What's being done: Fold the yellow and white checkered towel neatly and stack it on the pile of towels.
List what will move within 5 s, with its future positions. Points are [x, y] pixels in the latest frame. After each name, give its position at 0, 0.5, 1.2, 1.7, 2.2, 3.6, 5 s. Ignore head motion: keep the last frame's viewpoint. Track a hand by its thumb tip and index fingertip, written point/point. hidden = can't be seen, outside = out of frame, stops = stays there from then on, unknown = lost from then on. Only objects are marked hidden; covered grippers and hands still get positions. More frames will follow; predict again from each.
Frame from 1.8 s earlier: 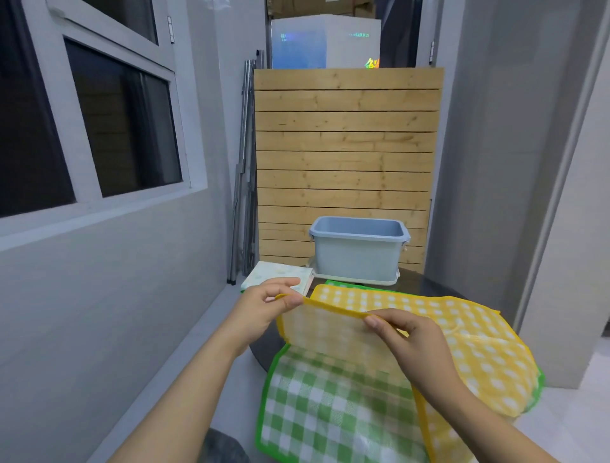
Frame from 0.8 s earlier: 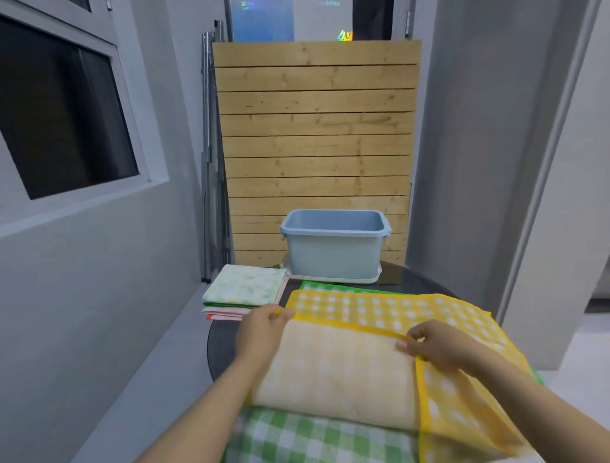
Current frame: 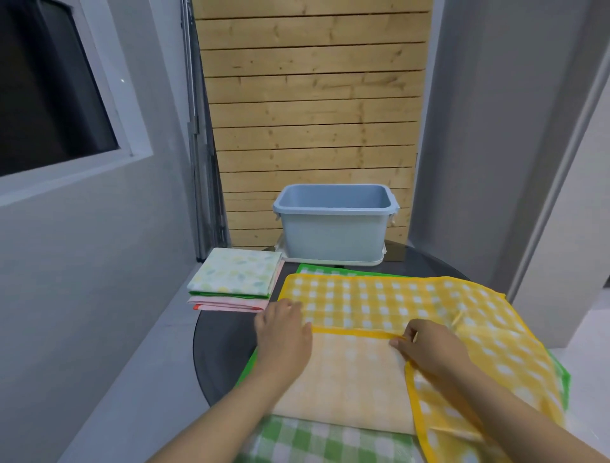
yellow and white checkered towel: [391, 334] [405, 355] [412, 366] [395, 345] [394, 356] [401, 335] [405, 347]
left hand: [310, 316]/[303, 303] [366, 365]/[349, 329] [369, 343]/[357, 322] [459, 421]/[451, 374] [461, 440]/[444, 419] [412, 339]/[426, 345] [419, 377]/[427, 358]
right hand: [391, 333]/[411, 343] [405, 335]/[416, 330] [490, 392]/[510, 420] [466, 364]/[470, 371] [493, 430]/[477, 404] [511, 383]/[501, 374] [607, 410]/outside

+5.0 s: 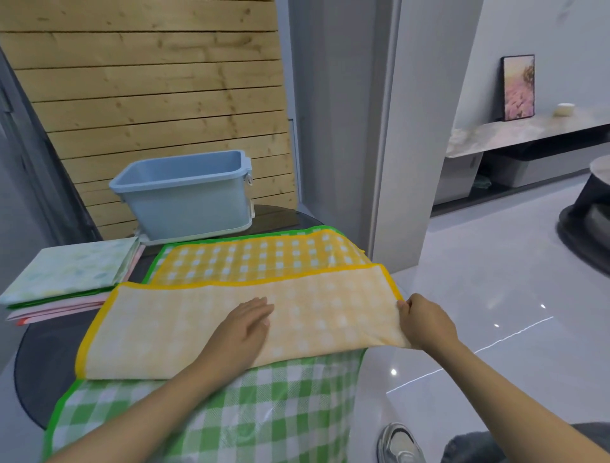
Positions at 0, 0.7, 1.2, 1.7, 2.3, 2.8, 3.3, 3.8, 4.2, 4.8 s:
yellow and white checkered towel: [257, 296] [264, 296] [264, 298] [254, 297] [259, 297] [237, 297] [248, 315] [244, 329] [237, 337] [238, 338]
left hand: [267, 317]/[276, 299] [249, 304]/[254, 285] [220, 285]/[222, 291] [228, 277]/[231, 275] [252, 239]/[244, 237] [232, 223]/[223, 223] [236, 305]/[227, 298] [233, 355]/[217, 356] [222, 376]/[215, 377] [228, 382]/[213, 383]
right hand: [404, 297]/[409, 311] [338, 276]/[353, 249] [296, 270]/[303, 271] [271, 283]/[275, 280] [270, 285]/[268, 276] [256, 283]/[259, 270] [261, 268]/[260, 246] [256, 277]/[275, 292] [254, 282]/[277, 302] [251, 286]/[279, 311]

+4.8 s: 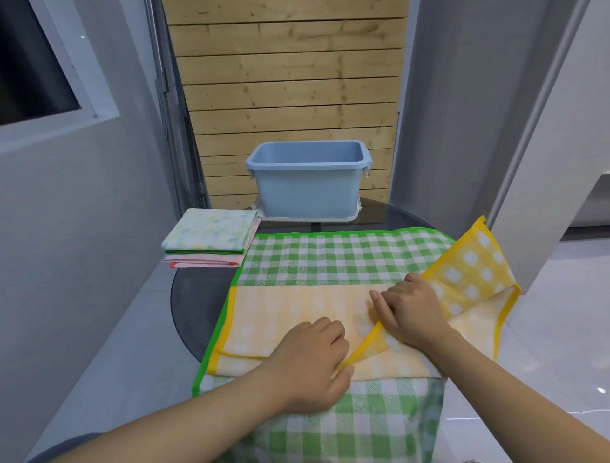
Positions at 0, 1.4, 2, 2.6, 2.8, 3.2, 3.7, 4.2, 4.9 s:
yellow and white checkered towel: [357, 327] [368, 330] [351, 318] [300, 314] [308, 315] stops
left hand: [352, 366]/[331, 362] [358, 333]/[349, 288] [318, 262]/[315, 272] [263, 285]/[271, 264] [300, 304]/[299, 274] stops
right hand: [376, 280]/[396, 310] [422, 303]/[424, 280] [404, 261]/[407, 264] [331, 271]/[337, 276] [325, 270]/[324, 269] [369, 265]/[370, 252] [401, 251]/[403, 257] [415, 247]/[423, 261] [416, 253]/[429, 268]

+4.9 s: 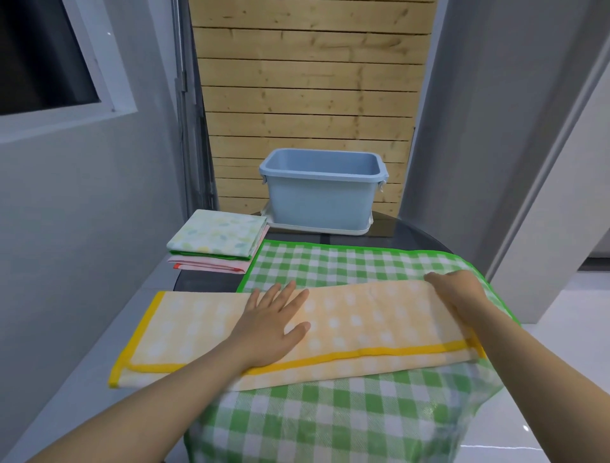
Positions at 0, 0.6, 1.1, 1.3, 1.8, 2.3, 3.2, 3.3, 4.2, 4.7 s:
left hand: [308, 322]/[308, 285] [309, 322]/[307, 285] [309, 325]/[311, 287] [310, 325]/[311, 287] [309, 325]/[311, 287] [309, 324]/[312, 287] [311, 325]/[312, 287] [316, 324]/[312, 286] [335, 337]/[326, 292] [330, 329]/[311, 287]
right hand: [429, 275]/[444, 292] [422, 267]/[423, 275] [431, 256]/[441, 272] [435, 258]/[434, 274] [449, 261]/[431, 276] [440, 266]/[441, 271] [427, 287]/[415, 270] [427, 288]/[410, 278] [386, 313]/[382, 281] [359, 301]/[361, 277]

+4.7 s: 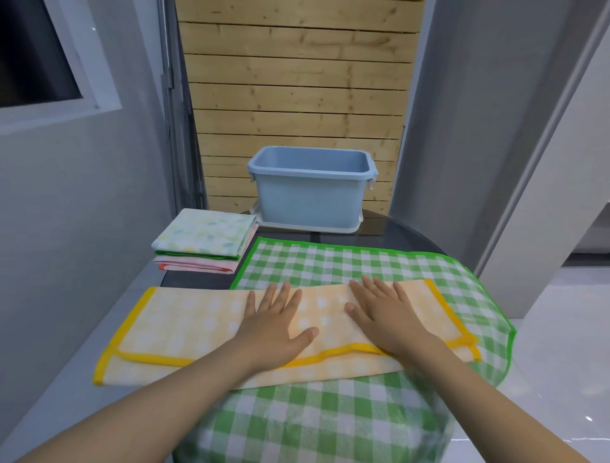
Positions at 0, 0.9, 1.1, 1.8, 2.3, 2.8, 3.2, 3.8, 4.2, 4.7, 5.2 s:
yellow and white checkered towel: [305, 329] [319, 328] [315, 326] [297, 332] [317, 324] [330, 332] [344, 331] [342, 331] [328, 311] [319, 308] [324, 308]
left hand: [320, 328]/[301, 286] [239, 320]/[233, 287] [211, 310]/[221, 287] [161, 311]/[147, 318] [187, 251]/[199, 257] [283, 264]/[269, 254] [320, 296]/[307, 287] [305, 286]/[301, 287] [292, 286]/[275, 293] [298, 304]/[287, 291] [310, 337]/[303, 292]
right hand: [349, 299]/[351, 275] [262, 322]/[253, 301] [241, 319]/[243, 291] [215, 339]/[229, 290] [231, 371]/[238, 304] [328, 274]/[325, 292] [320, 303]/[325, 312] [316, 343]/[320, 289] [353, 303]/[343, 264] [346, 292]/[336, 269] [352, 286]/[349, 281]

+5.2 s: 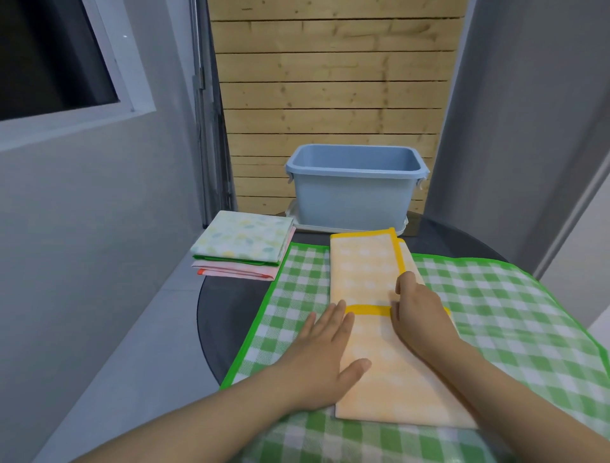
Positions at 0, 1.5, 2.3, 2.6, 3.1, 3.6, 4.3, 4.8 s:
yellow and white checkered towel: [376, 323] [391, 325] [381, 314] [381, 311] [404, 347] [404, 357] [400, 361] [407, 354]
left hand: [367, 358]/[353, 305] [366, 313]/[359, 324] [333, 269]/[335, 281] [335, 252]/[340, 260] [362, 296]/[370, 295] [381, 327]/[376, 301] [389, 342]/[353, 302] [375, 338]/[348, 297]
right hand: [405, 298]/[403, 293] [411, 329]/[411, 318] [419, 274]/[420, 284] [435, 261]/[418, 278] [427, 287]/[419, 289] [413, 306]/[401, 294] [417, 325]/[439, 322] [426, 309]/[440, 309]

